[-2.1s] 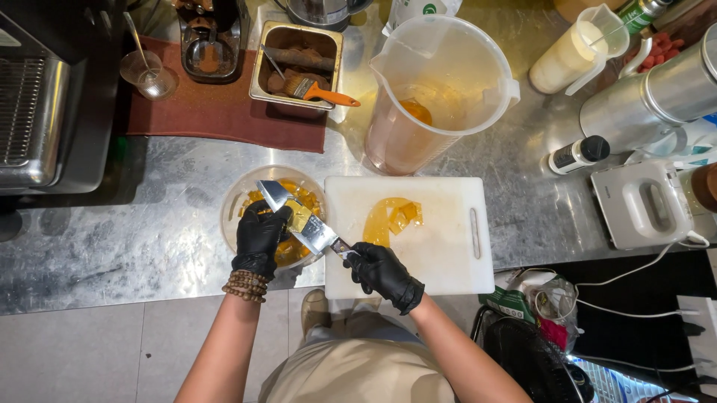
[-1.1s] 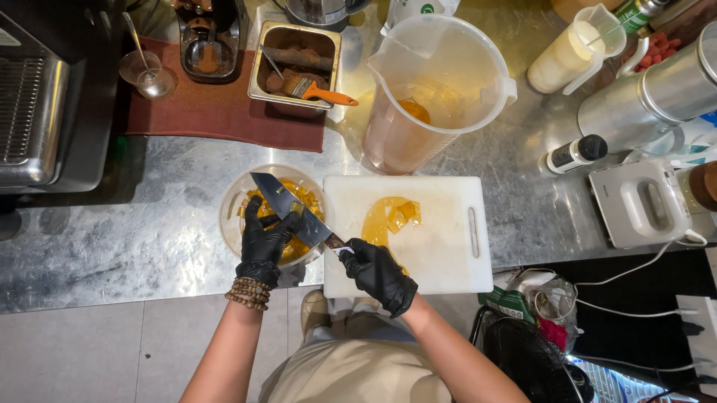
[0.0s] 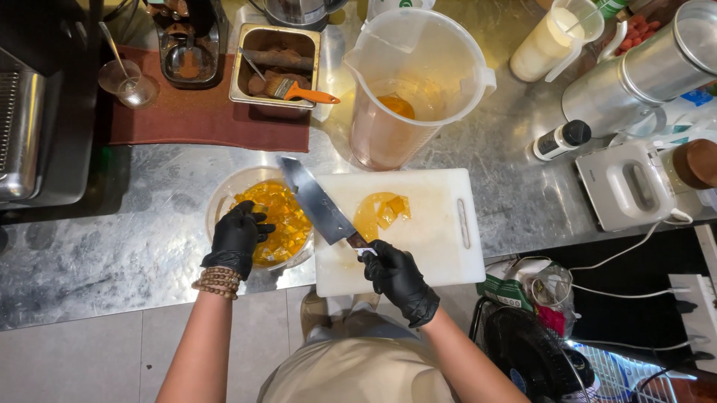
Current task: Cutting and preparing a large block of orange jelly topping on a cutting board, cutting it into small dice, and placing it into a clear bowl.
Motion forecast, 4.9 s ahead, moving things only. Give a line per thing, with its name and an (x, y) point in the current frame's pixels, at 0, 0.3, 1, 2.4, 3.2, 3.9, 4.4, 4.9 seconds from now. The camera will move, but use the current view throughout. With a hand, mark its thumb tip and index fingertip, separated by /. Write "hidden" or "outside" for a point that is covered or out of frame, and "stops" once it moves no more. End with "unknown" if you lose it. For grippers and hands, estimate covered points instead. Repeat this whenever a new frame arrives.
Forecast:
kitchen knife with wooden handle: (328, 216) (401, 222) (423, 254) (442, 236) (450, 241) (452, 256) (446, 256) (444, 258)
clump of orange jelly pieces: (392, 209) (400, 209) (416, 209) (252, 219) hidden hidden hidden hidden
left hand: (251, 216)/(256, 200) (250, 215)/(243, 181) (412, 217)/(412, 190) (249, 215)/(254, 201) (356, 219)/(360, 205) (405, 231)/(405, 214) (394, 226)/(400, 218) (404, 220)/(407, 218)
right hand: (370, 259)/(361, 257) (428, 270)/(422, 267) (430, 299)/(424, 301) (451, 282)/(445, 284) (457, 289)/(449, 291) (460, 305)/(452, 306) (454, 305)/(445, 309) (452, 306)/(444, 309)

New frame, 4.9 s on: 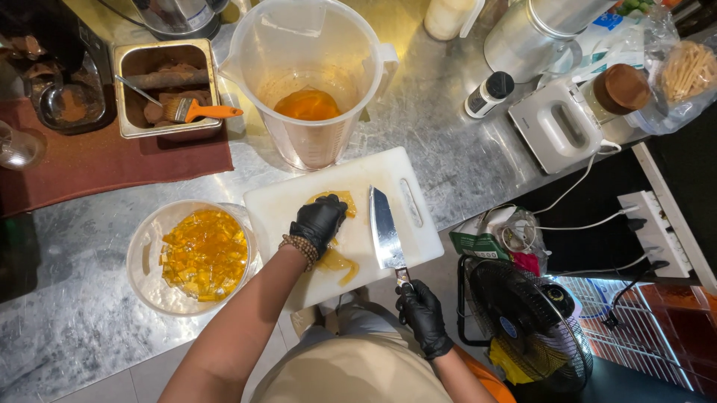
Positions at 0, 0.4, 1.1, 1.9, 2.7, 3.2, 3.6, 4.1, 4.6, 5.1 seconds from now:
kitchen knife with wooden handle: (388, 242) (390, 245) (385, 241) (359, 252) (253, 231) (412, 249) (390, 250) (328, 252) (346, 204) (338, 209)
curved strip of orange jelly: (330, 259) (330, 259) (330, 259) (330, 259) (330, 259) (305, 229) (311, 238) stops
small orange jelly cube: (328, 239) (328, 239) (328, 239) (331, 225) hidden hidden hidden hidden hidden hidden
left hand: (338, 215)/(341, 212) (345, 206)/(346, 205) (175, 262)/(188, 259) (301, 247)/(301, 238) (293, 281)/(305, 269) (343, 265)/(352, 264) (313, 210)/(310, 199) (278, 258)/(281, 241) (278, 265)/(281, 248) (284, 268)/(286, 250)
right hand: (405, 287)/(398, 292) (407, 292)/(400, 296) (403, 286)/(397, 290) (389, 286)/(384, 297) (307, 264)/(309, 247) (434, 298)/(427, 300) (403, 305)/(403, 301) (357, 298)/(349, 280) (380, 237)/(368, 229) (368, 250)/(365, 228)

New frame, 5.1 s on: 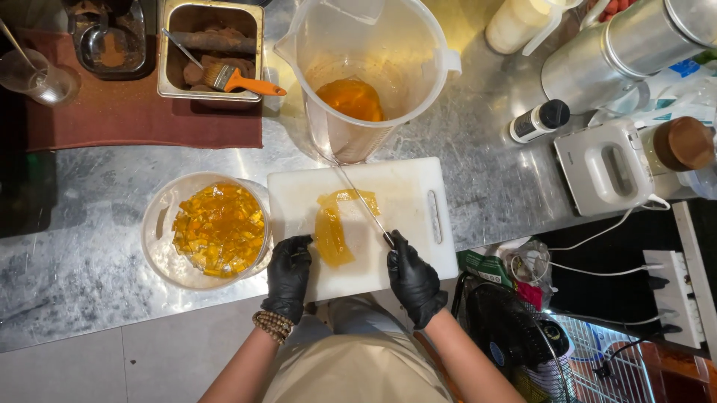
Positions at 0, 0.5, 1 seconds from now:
left hand: (303, 258)/(308, 240) (303, 258)/(305, 242) (308, 233)/(302, 196)
right hand: (390, 257)/(391, 234) (385, 252)/(382, 227) (404, 227)/(384, 203)

